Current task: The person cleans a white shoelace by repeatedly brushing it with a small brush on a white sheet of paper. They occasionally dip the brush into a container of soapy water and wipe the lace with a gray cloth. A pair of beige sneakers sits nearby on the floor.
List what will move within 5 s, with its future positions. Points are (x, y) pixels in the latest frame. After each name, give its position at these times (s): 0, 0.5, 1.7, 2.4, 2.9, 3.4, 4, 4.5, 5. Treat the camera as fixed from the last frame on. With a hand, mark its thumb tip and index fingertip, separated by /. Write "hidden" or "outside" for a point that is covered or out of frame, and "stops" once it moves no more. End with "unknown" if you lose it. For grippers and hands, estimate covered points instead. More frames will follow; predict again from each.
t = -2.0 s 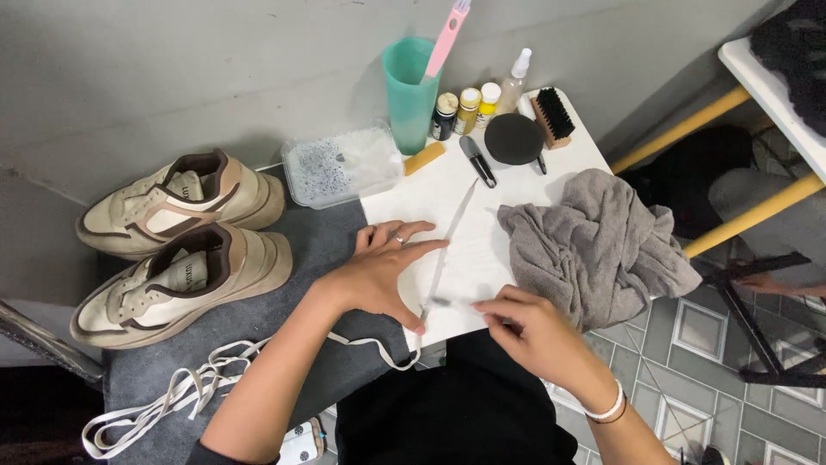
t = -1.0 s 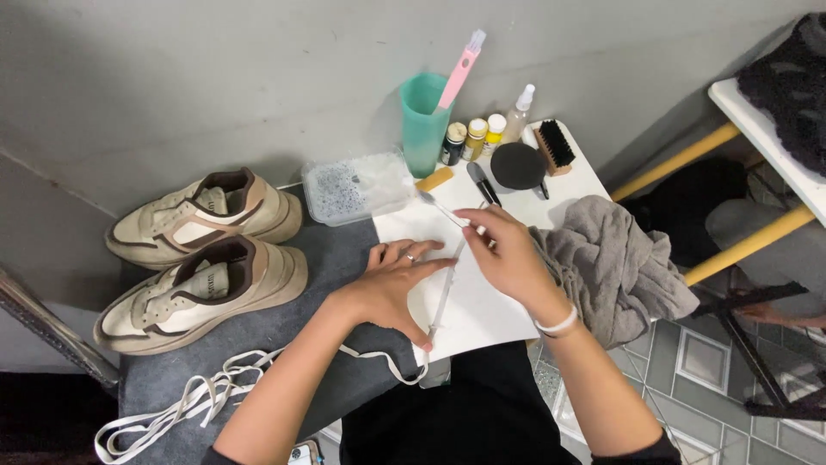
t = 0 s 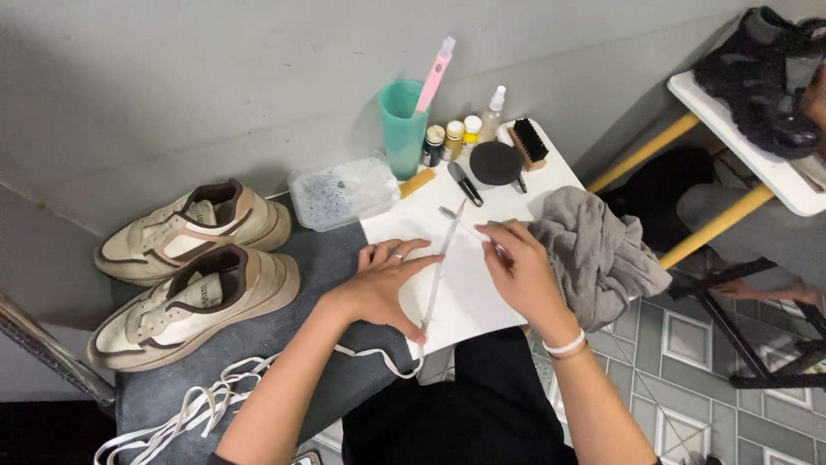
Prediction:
small white toothbrush: (479, 230) (471, 303) (471, 286) (472, 283) (477, 272) (466, 305) (467, 306) (475, 284) (471, 306)
right hand: (488, 245)/(475, 233) (485, 317)/(468, 308) (486, 303)/(468, 288) (487, 297)/(470, 283) (490, 289)/(475, 271) (482, 315)/(463, 308) (482, 319)/(461, 308) (489, 298)/(473, 285) (484, 315)/(462, 306)

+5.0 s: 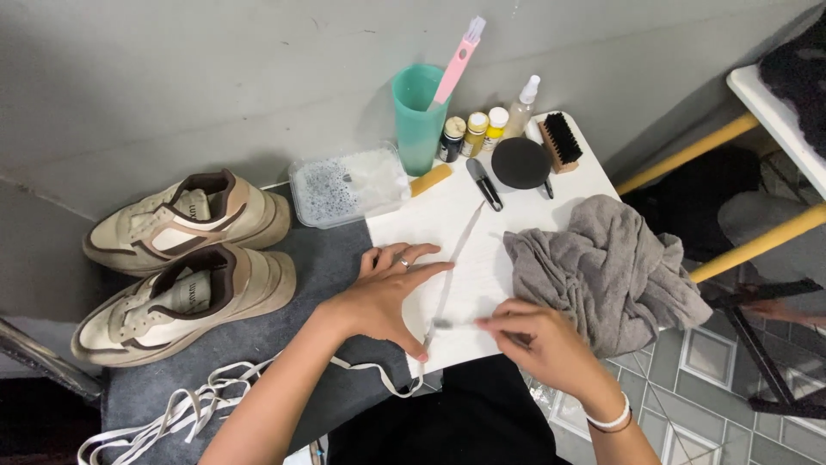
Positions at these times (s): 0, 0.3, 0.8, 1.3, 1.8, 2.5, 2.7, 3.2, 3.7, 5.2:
small white toothbrush: (479, 324) (470, 339) (490, 296) (463, 326) (475, 295) (444, 250) (396, 228) (398, 225) (411, 237) (485, 210)
left hand: (420, 366)/(454, 268) (421, 365)/(453, 267) (418, 366)/(455, 268) (420, 364)/(453, 268) (425, 371)/(448, 267) (427, 374)/(446, 264) (425, 370)/(427, 279) (424, 368)/(429, 278) (425, 372)/(428, 274) (426, 372)/(448, 265)
right hand: (493, 336)/(470, 324) (488, 351)/(465, 340) (503, 313)/(488, 297) (480, 341)/(459, 326) (493, 309)/(477, 305) (460, 267)/(446, 256) (415, 246)/(398, 232) (418, 246)/(401, 228) (431, 260)/(413, 238) (504, 263)/(507, 242)

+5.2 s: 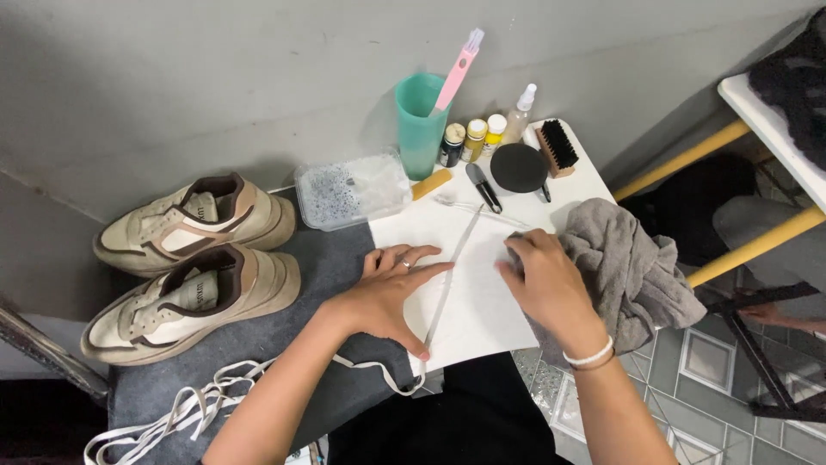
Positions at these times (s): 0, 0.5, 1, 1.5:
right hand: (504, 264)/(507, 243) (573, 390)/(558, 342) (555, 342)/(562, 337) (482, 261)/(483, 263)

